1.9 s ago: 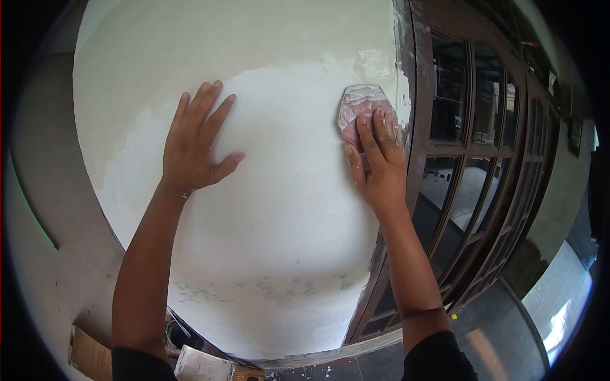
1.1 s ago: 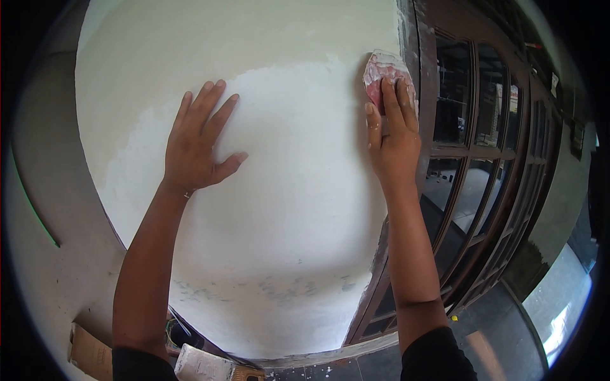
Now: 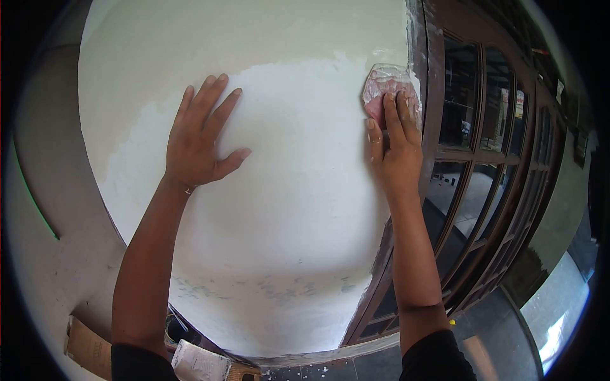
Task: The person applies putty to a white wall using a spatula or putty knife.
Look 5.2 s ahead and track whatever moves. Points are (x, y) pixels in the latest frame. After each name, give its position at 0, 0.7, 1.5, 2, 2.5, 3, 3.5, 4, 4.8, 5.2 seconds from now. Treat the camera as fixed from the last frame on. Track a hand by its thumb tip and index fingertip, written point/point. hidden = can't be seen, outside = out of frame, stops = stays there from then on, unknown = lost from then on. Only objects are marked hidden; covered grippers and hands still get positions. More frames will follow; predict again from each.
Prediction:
red plastic putty scraper: (390, 96) (376, 108) (391, 89) (384, 87) (385, 78) (392, 81) (445, 84) (427, 82) (424, 97) (419, 99)
right hand: (371, 121)/(388, 96) (360, 134)/(378, 106) (372, 119)/(392, 93) (367, 115)/(380, 90) (368, 106)/(380, 81) (375, 110)/(387, 85) (455, 103)/(456, 97) (441, 80)/(442, 77) (437, 100)/(441, 99) (433, 105)/(435, 104)

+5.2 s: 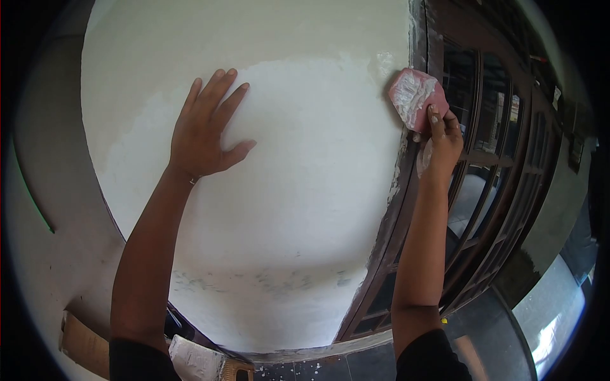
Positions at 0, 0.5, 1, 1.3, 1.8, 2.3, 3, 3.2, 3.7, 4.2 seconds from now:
red plastic putty scraper: (417, 100) (410, 97) (420, 110) (411, 100) (425, 104) (419, 83) (417, 87) (415, 88) (412, 107) (408, 124)
right hand: (431, 106)/(433, 106) (428, 101)/(433, 98) (433, 109)/(435, 105) (429, 102)/(431, 98) (438, 103)/(439, 104) (432, 87)/(434, 87) (430, 91)/(431, 91) (430, 92)/(433, 92) (424, 109)/(428, 115) (419, 133)/(421, 139)

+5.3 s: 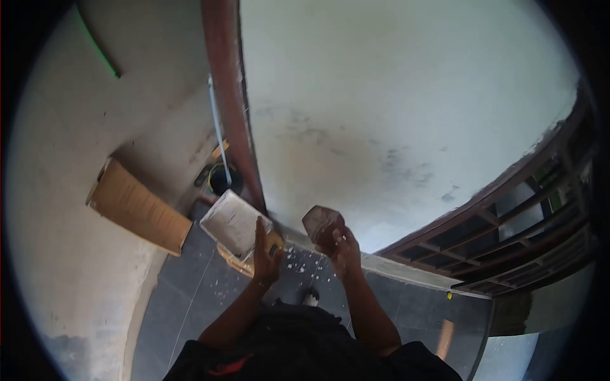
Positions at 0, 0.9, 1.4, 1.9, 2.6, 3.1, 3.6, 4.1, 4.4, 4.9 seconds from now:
red plastic putty scraper: (324, 228) (252, 241) (239, 244) (237, 241) (234, 236) (243, 224) (240, 236) (233, 218) (233, 215) (231, 223)
left hand: (283, 251)/(260, 220) (191, 261)/(191, 257) (216, 255)/(219, 258) (212, 250)/(224, 253) unknown
right hand: (336, 231)/(333, 224) (254, 240)/(257, 238) (241, 242)/(242, 238) (239, 237)/(241, 234) (236, 232)/(238, 229) (243, 223)/(245, 220) (244, 230)/(245, 228) (236, 217)/(232, 213) (237, 216)/(232, 212) (236, 222)/(231, 218)

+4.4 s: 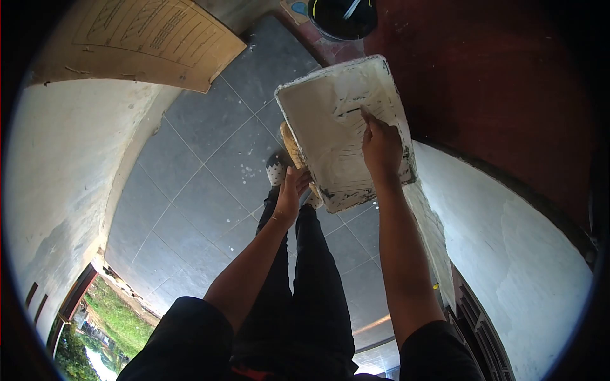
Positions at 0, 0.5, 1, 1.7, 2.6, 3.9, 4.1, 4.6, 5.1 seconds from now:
red plastic putty scraper: (366, 118) (355, 137) (340, 160) (375, 144) (392, 150) (347, 179) (395, 152) (405, 159) (368, 176)
right hand: (373, 128)/(366, 111) (366, 142)/(361, 126) (348, 171)/(345, 153) (379, 159)/(374, 142) (391, 160)/(391, 150) (357, 188)/(349, 173) (390, 166)/(387, 147) (401, 170)/(402, 158) (371, 187)/(372, 174)

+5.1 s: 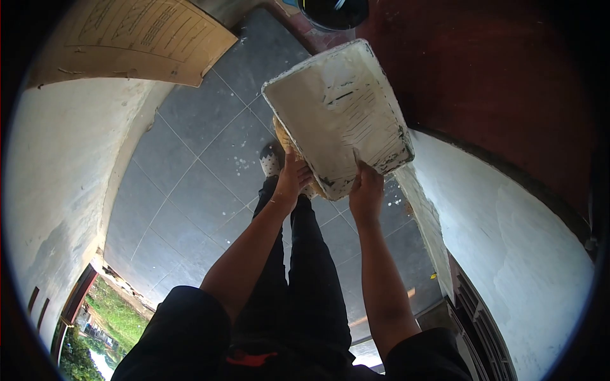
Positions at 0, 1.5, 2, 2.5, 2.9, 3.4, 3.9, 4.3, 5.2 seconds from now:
red plastic putty scraper: (358, 162) (348, 167) (306, 179) (343, 180) (330, 169) (324, 145) (354, 167) (448, 267) hidden
right hand: (362, 173)/(362, 160) (349, 170)/(348, 170) (309, 199)/(314, 176) (350, 187)/(353, 178) (338, 167)/(340, 166) (334, 143)/(334, 146) (369, 170)/(365, 149) (457, 289)/(457, 244) unknown

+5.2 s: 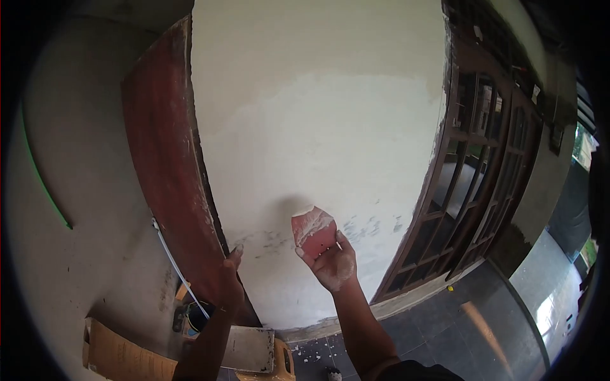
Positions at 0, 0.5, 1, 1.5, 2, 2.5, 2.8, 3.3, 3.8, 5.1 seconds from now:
red plastic putty scraper: (314, 231) (437, 118) (421, 97) (423, 96) (425, 95) (425, 92) (424, 95) (419, 94) (423, 100) (417, 99)
left hand: (225, 262)/(239, 247) (364, 141)/(362, 101) (369, 130)/(370, 95) stops
right hand: (339, 231)/(321, 223) (453, 127)/(441, 120) (409, 109)/(420, 95) (411, 109)/(422, 95) (413, 108)/(423, 94) (413, 106)/(423, 93) (412, 107)/(421, 94) (409, 108)/(418, 94) (411, 111)/(421, 97) (405, 114)/(417, 100)

